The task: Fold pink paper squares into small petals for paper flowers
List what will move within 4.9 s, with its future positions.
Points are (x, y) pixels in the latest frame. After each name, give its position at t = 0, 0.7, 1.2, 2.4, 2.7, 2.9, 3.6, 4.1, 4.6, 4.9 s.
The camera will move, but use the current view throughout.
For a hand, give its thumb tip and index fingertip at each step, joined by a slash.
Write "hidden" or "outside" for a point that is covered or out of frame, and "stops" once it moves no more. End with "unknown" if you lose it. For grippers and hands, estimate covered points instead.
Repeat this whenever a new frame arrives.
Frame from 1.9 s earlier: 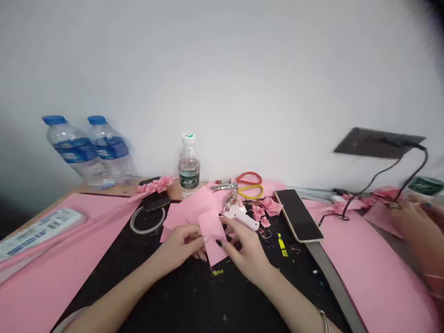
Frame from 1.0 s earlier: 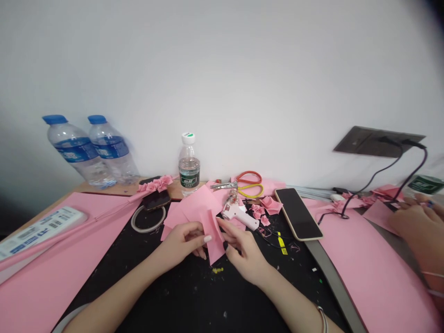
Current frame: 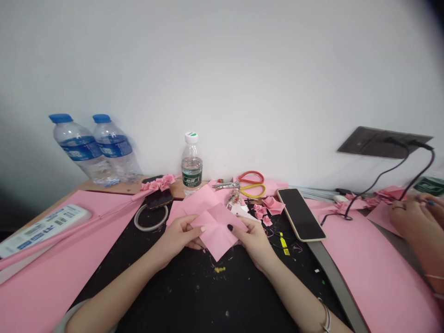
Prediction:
pink paper square: (218, 231) (214, 211) (211, 243) (213, 212) (215, 213) (215, 214) (219, 231) (232, 234) (236, 216) (228, 216)
left hand: (208, 227)/(209, 221) (193, 213)/(198, 216) (211, 234)/(203, 246) (193, 217)/(201, 216) (200, 218)/(202, 223) (201, 218)/(202, 225) (212, 232)/(210, 242) (220, 241)/(220, 244) (227, 217)/(229, 227) (221, 219)/(222, 243)
right hand: (229, 227)/(226, 225) (239, 221)/(235, 215) (226, 230)/(223, 224) (235, 224)/(230, 222) (234, 221)/(230, 227) (234, 221)/(232, 229) (231, 226)/(231, 234) (243, 221)/(238, 240) (246, 217)/(243, 241) (237, 220)/(238, 244)

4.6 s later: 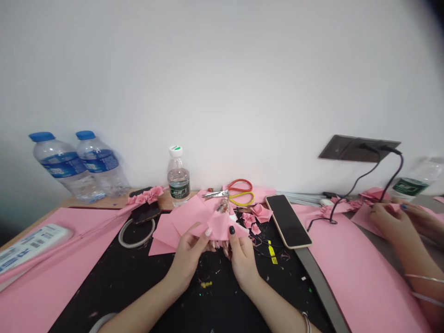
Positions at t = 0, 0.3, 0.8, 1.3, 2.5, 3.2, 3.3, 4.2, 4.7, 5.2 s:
pink paper square: (221, 228) (214, 228) (205, 226) (205, 230) (208, 231) (206, 230) (207, 231) (199, 226) (204, 227) (204, 227)
left hand: (211, 229)/(214, 240) (206, 232)/(207, 257) (197, 227)/(198, 253) (197, 226)/(197, 252) (204, 235)/(201, 253) (204, 236)/(203, 252) (204, 236)/(205, 250) (203, 228)/(188, 224) (205, 228)/(201, 235) (204, 227)/(204, 230)
right hand: (230, 228)/(229, 253) (222, 232)/(223, 256) (214, 228)/(215, 251) (214, 230)/(219, 253) (211, 236)/(208, 249) (208, 238)/(200, 236) (207, 240)/(199, 237) (215, 229)/(213, 229) (217, 223)/(218, 237) (215, 226)/(217, 240)

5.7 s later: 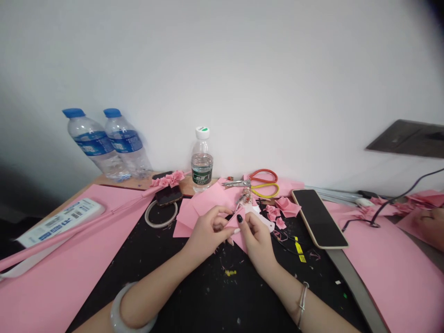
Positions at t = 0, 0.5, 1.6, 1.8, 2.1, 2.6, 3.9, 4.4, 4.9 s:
pink paper square: (235, 225) (237, 224) (239, 224) (235, 221) (233, 224) (232, 246) (231, 247) stops
left hand: (235, 229)/(232, 216) (234, 222)/(234, 221) (231, 219)/(236, 222) (226, 215)/(229, 220) (230, 221)/(233, 225) (232, 239)/(232, 246) (228, 242)/(224, 252) (229, 242)/(224, 252) (228, 242)/(228, 249)
right hand: (240, 218)/(244, 232) (240, 219)/(241, 226) (233, 224)/(231, 224) (235, 222)/(237, 221) (242, 222)/(242, 230) (237, 234)/(231, 234) (232, 241)/(231, 242) (232, 240)/(234, 248) (230, 243)/(232, 243)

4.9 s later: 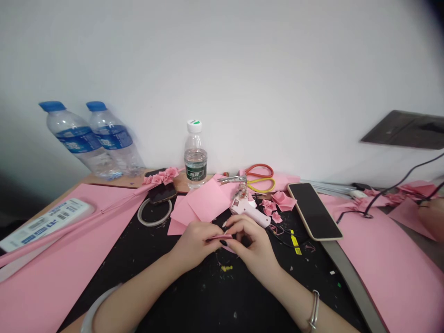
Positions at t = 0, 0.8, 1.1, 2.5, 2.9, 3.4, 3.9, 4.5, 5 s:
pink paper square: (225, 240) (220, 229) (221, 228) (227, 233) (229, 227) (227, 220) (229, 216) (220, 221) (219, 219)
left hand: (224, 238)/(224, 245) (224, 230)/(218, 239) (226, 226)/(217, 236) (224, 226)/(213, 243) (222, 221)/(216, 234) (218, 215)/(214, 229) (213, 211)/(218, 205) (224, 221)/(222, 230) (222, 219)/(220, 227)
right hand: (225, 239)/(227, 238) (231, 231)/(230, 232) (235, 228)/(237, 242) (234, 225)/(240, 239) (240, 220)/(239, 230) (242, 220)/(240, 223) (245, 216)/(244, 221) (236, 223)/(232, 224) (235, 226)/(230, 223)

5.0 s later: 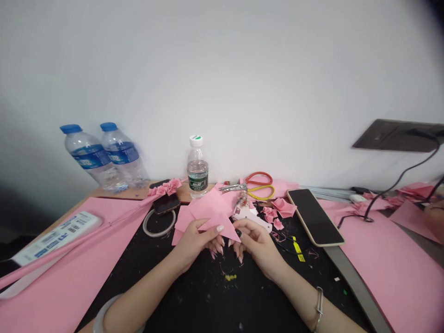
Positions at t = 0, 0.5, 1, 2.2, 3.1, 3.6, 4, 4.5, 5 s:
pink paper square: (221, 227) (221, 228) (225, 236) stops
left hand: (224, 226)/(222, 235) (225, 230)/(224, 237) (230, 240)/(229, 250) (233, 243)/(232, 251) (233, 244)/(230, 253) (233, 244)/(230, 252) (233, 244)/(231, 248) (230, 237)/(230, 247) (233, 246)/(235, 247)
right hand: (236, 232)/(232, 230) (234, 241)/(227, 237) (234, 241)/(239, 241) (234, 231)/(242, 238) (234, 231)/(243, 239) (235, 231)/(243, 238) (235, 230)/(243, 229) (236, 232)/(245, 249) (235, 236)/(244, 255)

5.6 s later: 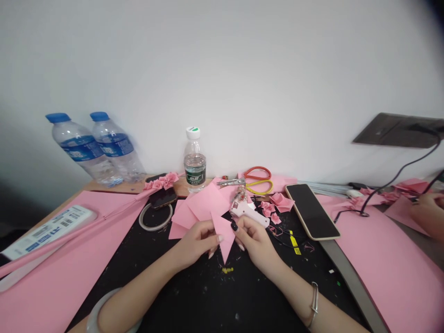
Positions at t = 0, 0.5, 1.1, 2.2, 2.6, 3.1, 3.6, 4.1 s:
pink paper square: (223, 235) (226, 225) (226, 226) (221, 231) (221, 231) (221, 233) (225, 227) (228, 230)
left hand: (227, 237)/(227, 240) (230, 235)/(223, 243) (226, 228)/(226, 234) (223, 223)/(225, 226) (222, 223)/(227, 226) (223, 224)/(226, 229) (224, 223)/(226, 227) (225, 228)/(226, 233)
right hand: (234, 225)/(240, 237) (229, 228)/(236, 233) (235, 227)/(242, 221) (237, 232)/(222, 228) (237, 233)/(222, 231) (237, 234)/(222, 235) (233, 231)/(236, 235) (230, 231)/(240, 243)

